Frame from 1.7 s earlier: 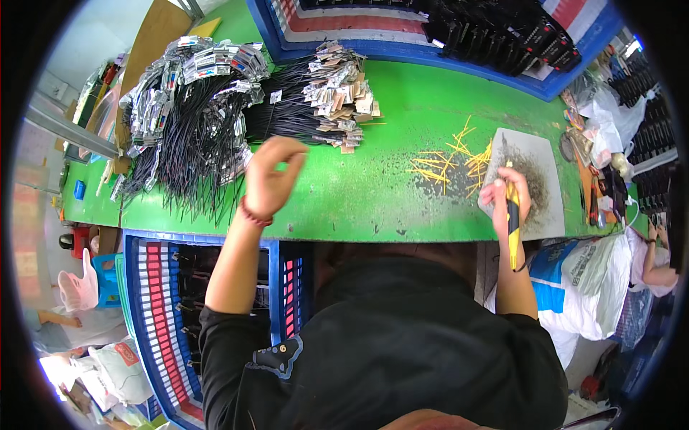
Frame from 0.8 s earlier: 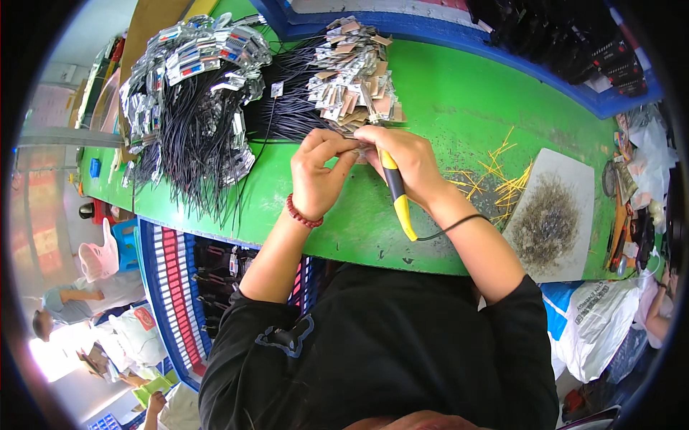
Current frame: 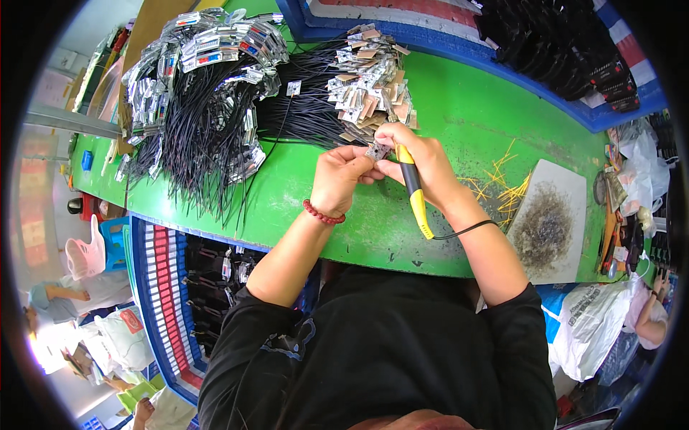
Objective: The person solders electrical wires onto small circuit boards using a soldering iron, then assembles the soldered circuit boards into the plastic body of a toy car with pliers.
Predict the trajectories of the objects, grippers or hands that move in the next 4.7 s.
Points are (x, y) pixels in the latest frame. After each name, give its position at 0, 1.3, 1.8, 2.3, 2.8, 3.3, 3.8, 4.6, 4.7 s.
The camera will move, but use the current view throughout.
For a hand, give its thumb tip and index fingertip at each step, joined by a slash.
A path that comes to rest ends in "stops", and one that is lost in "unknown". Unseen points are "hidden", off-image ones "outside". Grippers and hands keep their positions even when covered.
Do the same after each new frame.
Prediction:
yellow and black soldering iron: (410, 177) (415, 174) (423, 174) (474, 180) (507, 255) (483, 261) (527, 280) (565, 304) (564, 304)
small square circuit board with black wire: (294, 88) (294, 88) (294, 88) (294, 88) (403, 168) (465, 240) (461, 235) stops
left hand: (371, 155)/(375, 156) (379, 152)/(386, 150) (380, 153)/(390, 152) (329, 120)/(323, 120) (366, 172)/(370, 169) (378, 214)/(385, 211) (453, 226)/(479, 217) (463, 198)/(469, 193) (468, 193)/(473, 188)
right hand: (381, 165)/(380, 134) (394, 157)/(381, 141) (399, 160)/(386, 146) (439, 167)/(438, 140) (486, 227)/(492, 213) (461, 242)/(474, 228) (514, 253)/(520, 244) (570, 291)/(561, 264) (572, 291)/(563, 266)

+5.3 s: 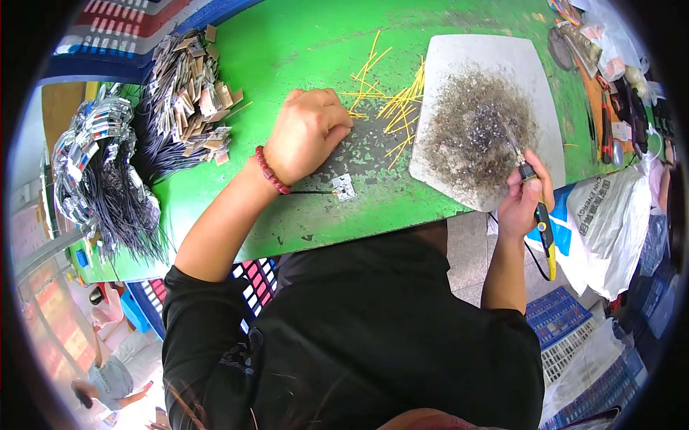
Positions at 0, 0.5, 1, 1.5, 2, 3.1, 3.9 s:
yellow and black soldering iron: (536, 204) (539, 202) (548, 211) (569, 221) (559, 212) (443, 189) (428, 183)
left hand: (343, 130)/(347, 123) (403, 181)/(405, 169) (325, 127)/(322, 124) (307, 132)/(306, 122) (289, 128)/(289, 123) (300, 141)/(298, 141) (309, 145)/(307, 145)
right hand: (536, 180)/(528, 149) (529, 171)/(545, 157) (534, 176)/(544, 172) (552, 185)/(559, 186) (541, 183)/(549, 183) (409, 177)/(427, 160) (389, 171)/(406, 155)

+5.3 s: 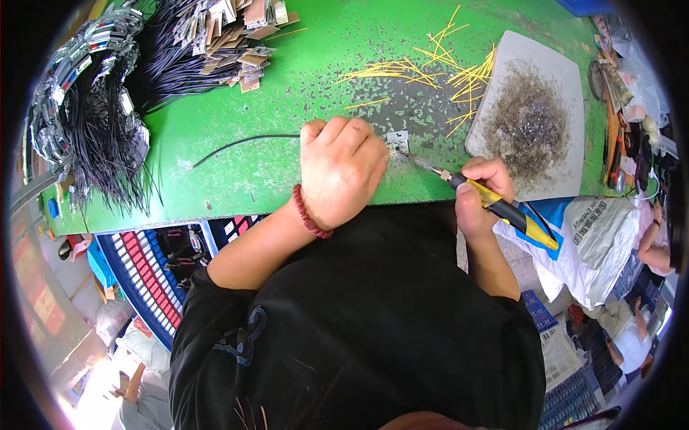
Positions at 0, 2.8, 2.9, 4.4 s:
yellow and black soldering iron: (484, 198) (466, 197) (459, 193) (523, 200)
left hand: (379, 152)/(376, 155) (375, 161)/(373, 159) (379, 161)/(376, 159) (86, 225)/(60, 198)
right hand: (460, 181)/(470, 174) (427, 162)/(432, 146) (425, 159)/(428, 145) (505, 153)/(516, 128)

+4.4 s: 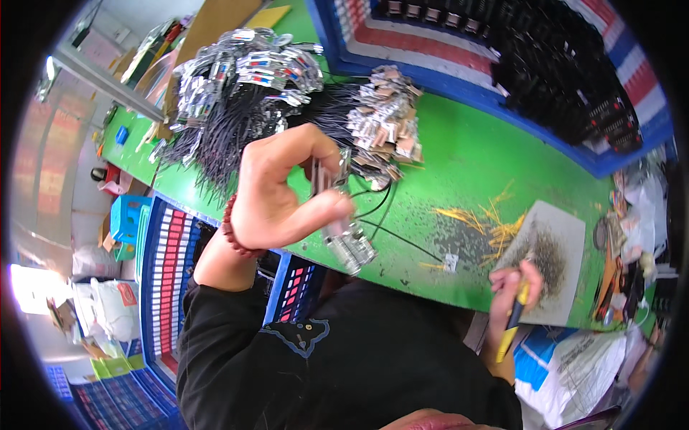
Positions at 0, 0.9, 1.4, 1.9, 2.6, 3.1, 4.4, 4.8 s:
yellow and black soldering iron: (517, 307) (568, 277) (506, 292) (469, 281) (492, 294) (485, 293) (486, 294) (565, 338)
long silver circuit board with black wires: (342, 224) (506, 218) (492, 233) (347, 205) (336, 191) stops
left hand: (350, 199)/(337, 173) (523, 206)/(530, 192) (500, 203)/(500, 192) (348, 182)/(347, 168) (445, 259)/(446, 254) (442, 261)/(445, 257) (448, 270)/(451, 267) (442, 268)/(446, 264)
right hand: (511, 277)/(522, 263) (556, 241)/(573, 234) (494, 267)/(501, 261) (465, 266)/(465, 253) (472, 272)/(484, 257) (467, 269)/(482, 254) (470, 272)/(482, 259) (567, 313)/(568, 304)

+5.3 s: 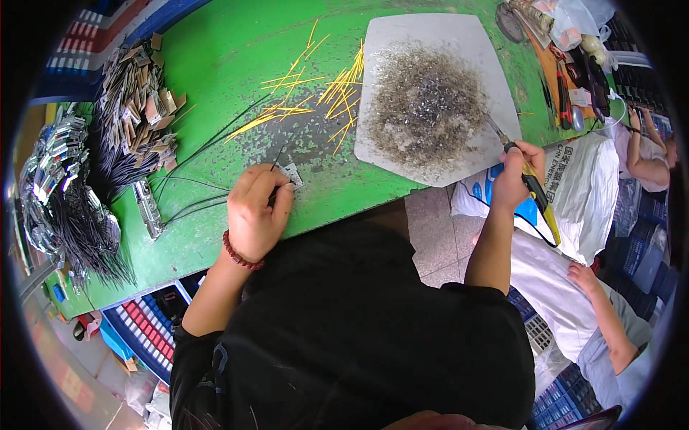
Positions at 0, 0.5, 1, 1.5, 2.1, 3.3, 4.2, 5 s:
yellow and black soldering iron: (531, 183) (526, 176) (424, 195) (400, 204) (403, 204) (405, 203) (341, 162) (344, 173)
left hand: (285, 185)/(283, 184) (284, 186)/(280, 184) (292, 180)/(288, 180) (292, 180)/(288, 180) (293, 180)/(289, 180) (290, 176)/(287, 178) (279, 163)/(273, 158) (283, 175)/(280, 175)
right hand: (513, 148)/(516, 144) (508, 144)/(512, 139) (396, 187)/(404, 171) (361, 196)/(370, 181) (368, 196)/(376, 181) (366, 193)/(375, 176) (295, 144)/(296, 115) (298, 157)/(302, 124)

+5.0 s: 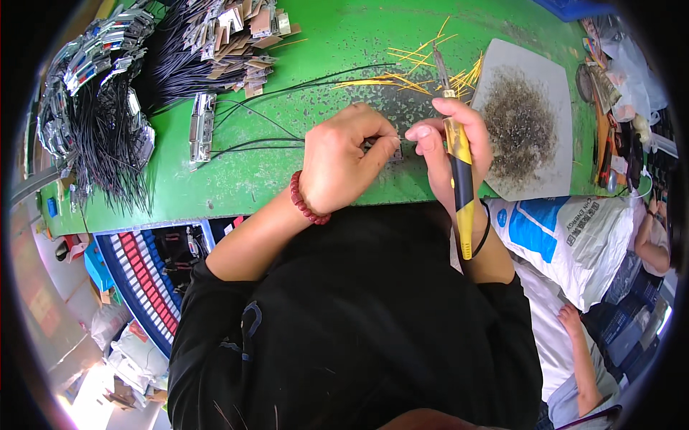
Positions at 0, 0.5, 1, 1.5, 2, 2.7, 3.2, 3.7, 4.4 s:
yellow and black soldering iron: (459, 159) (463, 164) (463, 171) (473, 188) (482, 202) stops
right hand: (418, 130)/(435, 102) (423, 136)/(436, 110) (420, 142)/(436, 111) (443, 156)/(448, 128) (454, 180)/(460, 172) (450, 186)/(460, 177) (449, 186)/(459, 177) (442, 182)/(451, 173) (450, 184)/(461, 174)

